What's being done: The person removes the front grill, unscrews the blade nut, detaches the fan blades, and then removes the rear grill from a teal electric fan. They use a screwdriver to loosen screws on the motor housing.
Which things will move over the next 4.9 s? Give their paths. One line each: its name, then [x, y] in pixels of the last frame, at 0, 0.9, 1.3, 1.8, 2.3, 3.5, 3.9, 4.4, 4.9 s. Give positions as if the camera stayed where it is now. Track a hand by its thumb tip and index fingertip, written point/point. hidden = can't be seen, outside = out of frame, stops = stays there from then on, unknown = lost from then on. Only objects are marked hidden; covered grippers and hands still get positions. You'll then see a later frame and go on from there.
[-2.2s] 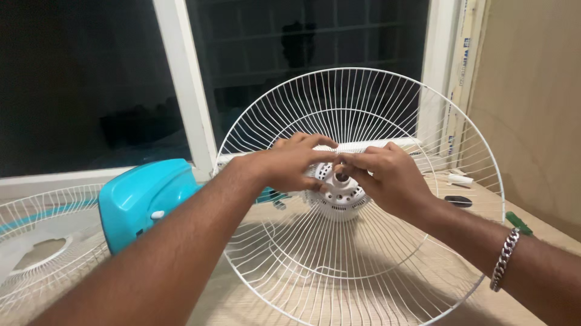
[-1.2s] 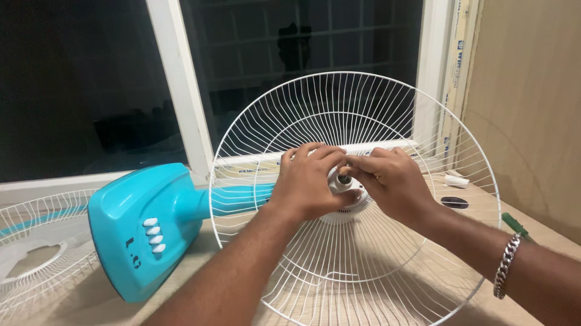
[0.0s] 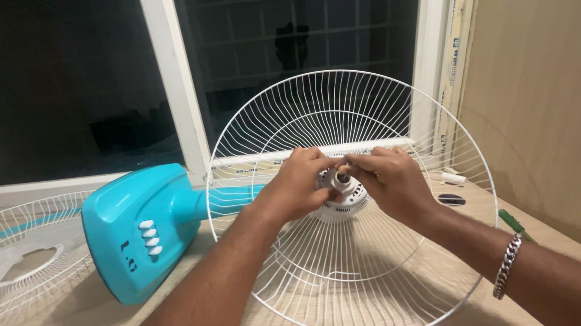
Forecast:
left hand: [343, 199]/[342, 164] [355, 211]/[345, 168] [332, 201]/[342, 170] [345, 204]/[337, 169] [354, 207]/[334, 170] [364, 187]/[335, 166] [346, 203]/[343, 165] [365, 202]/[343, 164] [365, 198]/[329, 172]

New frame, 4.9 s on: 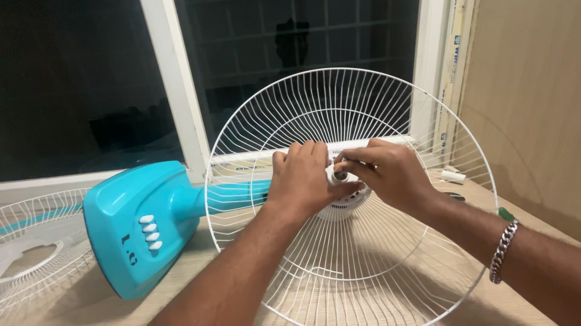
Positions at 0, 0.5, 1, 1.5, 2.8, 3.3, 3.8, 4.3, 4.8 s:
left hand: [362, 194]/[325, 168] [348, 193]/[324, 179] [345, 198]/[345, 148] [367, 186]/[340, 160] [361, 193]/[340, 158] [352, 197]/[349, 142] [357, 191]/[342, 164] [360, 194]/[328, 162] [340, 196]/[342, 158]

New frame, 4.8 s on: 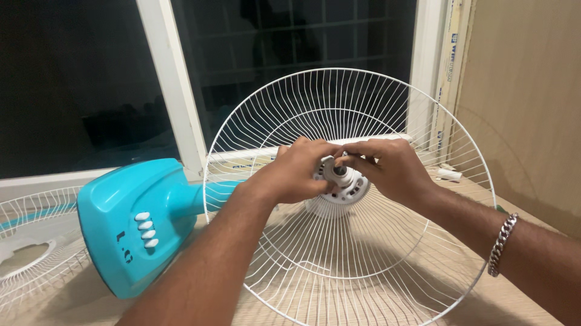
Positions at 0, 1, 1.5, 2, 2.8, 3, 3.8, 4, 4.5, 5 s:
left hand: [338, 193]/[339, 155] [344, 194]/[338, 153] [352, 192]/[336, 173] [348, 193]/[323, 159] [357, 197]/[327, 172] [352, 196]/[321, 171] [350, 195]/[333, 170] [358, 181]/[331, 168] [343, 195]/[344, 153] [361, 187]/[322, 166]

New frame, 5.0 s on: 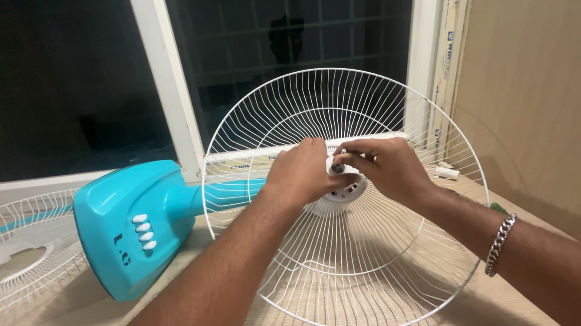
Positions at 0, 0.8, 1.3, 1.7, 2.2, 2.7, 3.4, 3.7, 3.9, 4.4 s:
teal fan body with motor: [182, 201] [181, 201] [180, 199] [182, 199] [182, 200] [196, 198] [183, 200] stops
left hand: [358, 187]/[319, 165] [354, 189]/[322, 169] [353, 198]/[329, 159] [351, 198]/[320, 162] [290, 131]/[279, 152] [153, 165]/[163, 191] [303, 177]/[287, 143] [338, 191]/[331, 143] [342, 190]/[340, 150] [345, 188]/[339, 151]

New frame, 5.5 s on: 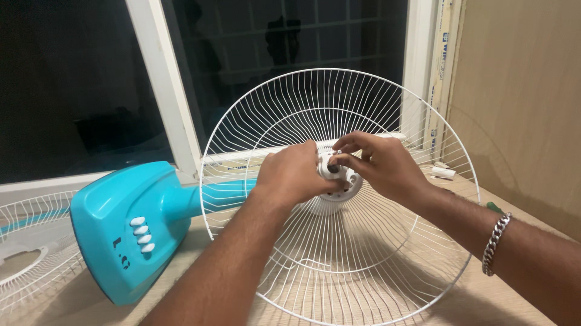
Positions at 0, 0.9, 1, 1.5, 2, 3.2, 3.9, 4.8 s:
white plastic lock nut: [331, 168] [329, 167] [330, 166] [330, 168] [331, 163] [327, 163] [326, 167] [479, 180]
left hand: [347, 193]/[313, 172] [347, 184]/[313, 174] [344, 192]/[313, 179] [332, 192]/[328, 154] [345, 190]/[334, 146] [336, 170]/[314, 141] [336, 178]/[328, 157] [331, 163]/[325, 161]
right hand: [339, 160]/[336, 150] [335, 160]/[347, 147] [335, 161]/[345, 148] [333, 158]/[351, 143] [336, 154]/[341, 149] [335, 157]/[328, 155] [334, 167]/[323, 159] [488, 179]/[485, 180]

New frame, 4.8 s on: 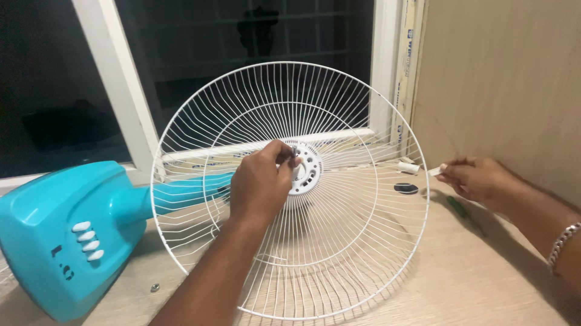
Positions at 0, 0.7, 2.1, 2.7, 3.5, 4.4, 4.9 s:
white wire rear fan grill: [293, 181] [293, 181] [285, 182] [286, 183] [288, 189] [285, 171] [191, 134]
white plastic lock nut: [436, 171] [418, 181] [418, 181] [418, 181] [418, 181] hidden hidden
teal fan body with motor: [134, 204] [133, 204] [135, 209] [139, 204] [147, 198] [136, 207] [136, 207]
left hand: [296, 158]/[290, 157] [290, 159]/[290, 153] [293, 159]/[293, 146] [287, 170]/[289, 158] [281, 189]/[295, 182] [164, 125]/[122, 108] [19, 127]/[78, 143]
right hand: [446, 168]/[443, 169] [431, 142]/[432, 162] [407, 151]/[380, 156] [411, 151]/[384, 161] [409, 153]/[384, 168] [412, 155]/[382, 165] [393, 101]/[337, 126]

